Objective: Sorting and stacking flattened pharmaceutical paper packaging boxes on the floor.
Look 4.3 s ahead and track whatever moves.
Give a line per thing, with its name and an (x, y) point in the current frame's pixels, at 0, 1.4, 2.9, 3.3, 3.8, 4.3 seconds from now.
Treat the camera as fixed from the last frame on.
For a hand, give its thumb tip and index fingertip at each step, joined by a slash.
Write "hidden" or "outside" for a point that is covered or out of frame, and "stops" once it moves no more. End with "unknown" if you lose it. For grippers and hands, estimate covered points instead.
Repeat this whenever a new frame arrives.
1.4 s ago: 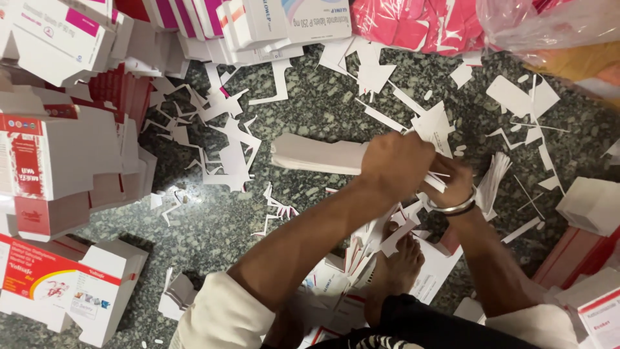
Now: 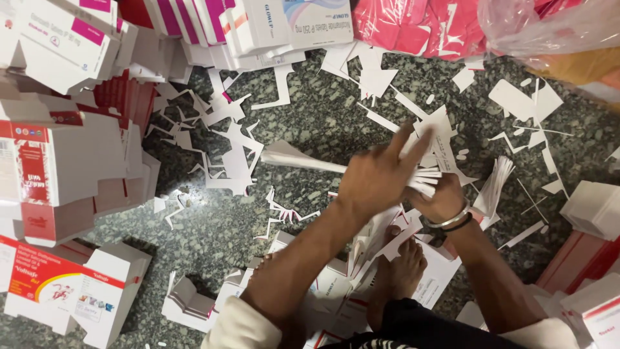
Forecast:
stack of white and magenta flat cartons: (339, 167) (367, 174) (418, 189) (446, 180) (442, 184) (453, 161)
small bunch of white offcut strips: (422, 179) (386, 126) (366, 121) (334, 36) hidden hidden
left hand: (420, 188)/(425, 134) (369, 165)/(358, 172) (359, 169)/(367, 161) (340, 90)/(341, 81) outside (384, 164)/(389, 144)
right hand: (406, 188)/(406, 176) (419, 160)/(425, 174) (484, 166)/(484, 175) (521, 164)/(541, 165) (489, 168)/(488, 168) (491, 143)/(498, 145)

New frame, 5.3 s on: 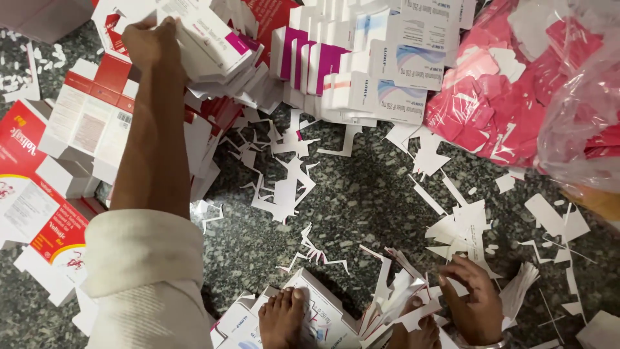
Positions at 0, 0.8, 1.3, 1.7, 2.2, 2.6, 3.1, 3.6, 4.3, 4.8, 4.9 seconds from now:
stack of white and blue flat cartons: (312, 315) (312, 315) (312, 315) (304, 321) (323, 321) (309, 339) (303, 342) outside outside (319, 335) (321, 330)
notched white offcut stack with pink spot: (177, 316) (177, 316) outside (190, 333) (198, 335) outside (199, 348) (230, 336) (180, 347) stops
left hand: (169, 20)/(154, 22) (228, 332)/(219, 314) (242, 340)/(236, 336) (238, 319)/(232, 312) (238, 310)/(240, 313) outside/(220, 344) outside outside/(256, 346) outside outside outside
right hand: (442, 279)/(457, 258) (394, 301)/(396, 273) (363, 340)/(340, 316) (267, 333)/(245, 302) (270, 335)/(246, 295) outside/(249, 346) outside outside outside (300, 348)/(272, 286) outside/(285, 280)

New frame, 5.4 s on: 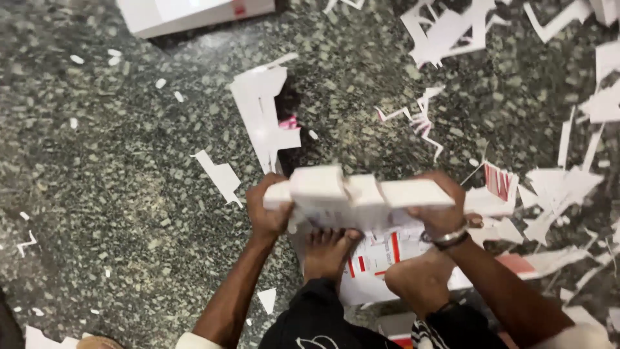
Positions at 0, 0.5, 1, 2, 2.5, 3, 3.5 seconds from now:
stack of white and blue flat cartons: (356, 196) (362, 212) (441, 151) (414, 137) (418, 139) (411, 135) (396, 105)
left hand: (293, 205)/(290, 186) (304, 213)/(290, 195) (468, 130)/(399, 136) (348, 142)/(355, 88) (422, 147)/(426, 140) (431, 131)/(437, 108) (370, 141)/(339, 103)
right hand: (402, 207)/(412, 183) (416, 214)/(417, 189) (496, 171)/(459, 133) (434, 170)/(503, 114) (437, 165)/(474, 136) (439, 166)/(476, 134) (593, 132)/outside

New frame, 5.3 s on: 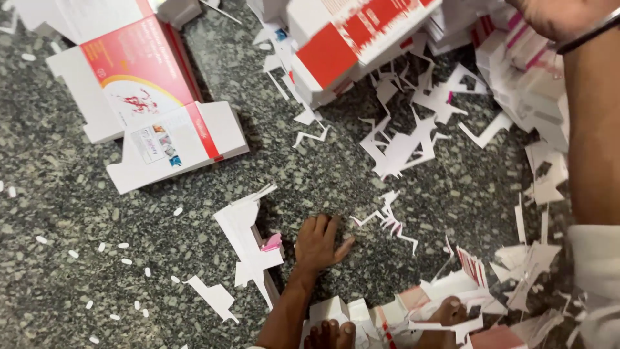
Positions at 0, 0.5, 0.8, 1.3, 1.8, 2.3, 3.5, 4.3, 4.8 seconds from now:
stack of white and green flat cartons: hidden hidden (408, 309) (408, 309) (409, 302) (404, 299) (399, 302) (395, 309) (418, 337)
bunch of angular red-striped offcuts: (467, 276) (467, 276) (467, 276) (500, 308) (520, 325) (506, 306) (493, 276) outside outside
long offcut bundle with red band: (499, 337) (499, 337) (499, 337) (499, 337) (499, 337) (499, 337) (499, 337) (499, 337) outside
left hand: (352, 237)/(337, 218) (347, 217)/(338, 204) (413, 322)/(424, 293) (441, 306)/(443, 285) outside/(456, 298) (477, 317)/(453, 280) (465, 264)/(432, 242) (533, 348)/(542, 306) outside/(474, 338)

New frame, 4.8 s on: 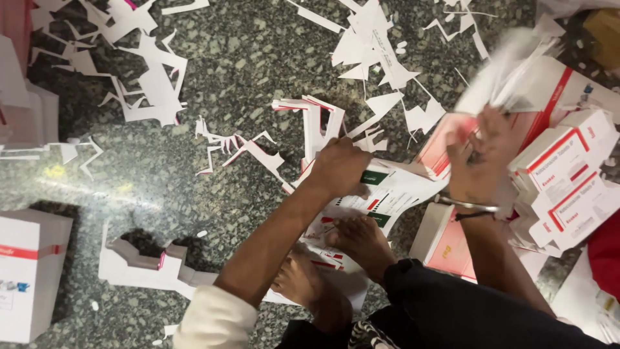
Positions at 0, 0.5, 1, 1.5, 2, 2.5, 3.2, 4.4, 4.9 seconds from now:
stack of white and green flat cartons: (383, 192) (387, 194) (391, 203) (386, 203) (389, 208) (382, 205) (364, 213) (360, 227) (386, 238)
long offcut bundle with red band: (453, 141) (467, 149) (460, 139) (463, 148) (422, 137) (376, 139) stops
left hand: (363, 197)/(360, 168) (364, 195)/(371, 167) (368, 189)/(379, 178) (366, 209)/(383, 180) (369, 210)/(384, 182) (367, 207)/(381, 179) (332, 214)/(345, 185) (322, 220)/(330, 198) (328, 220)/(363, 206)
right hand: (422, 158)/(454, 116) (436, 165)/(434, 158) (439, 150)/(424, 148) (433, 157)/(430, 164) (414, 150)/(423, 150) (375, 216)/(373, 178) (375, 227)/(375, 189) (377, 234)/(372, 204) (376, 238)/(380, 214)

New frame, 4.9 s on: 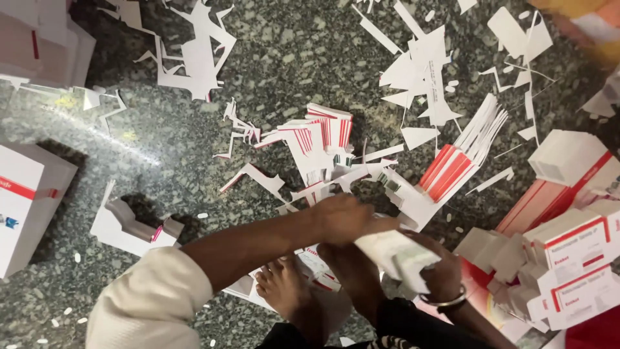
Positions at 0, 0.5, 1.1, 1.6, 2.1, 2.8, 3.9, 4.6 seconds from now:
stack of white and green flat cartons: (397, 254) (391, 255) (378, 251) (477, 154) (436, 108) (436, 122) outside hidden
left hand: (356, 225)/(396, 221) (371, 234)/(388, 238) (337, 235)/(350, 225) (410, 190)/(416, 103) (402, 138)/(401, 86) (402, 140)/(407, 96) (213, 159)/(194, 146) (211, 153)/(194, 139)
right hand: (400, 256)/(411, 233) (398, 283)/(399, 252) (389, 263)/(386, 237) (450, 196)/(467, 133) (496, 107)/(479, 90) (492, 102)/(472, 100) (319, 236)/(320, 230) (331, 231)/(332, 223)

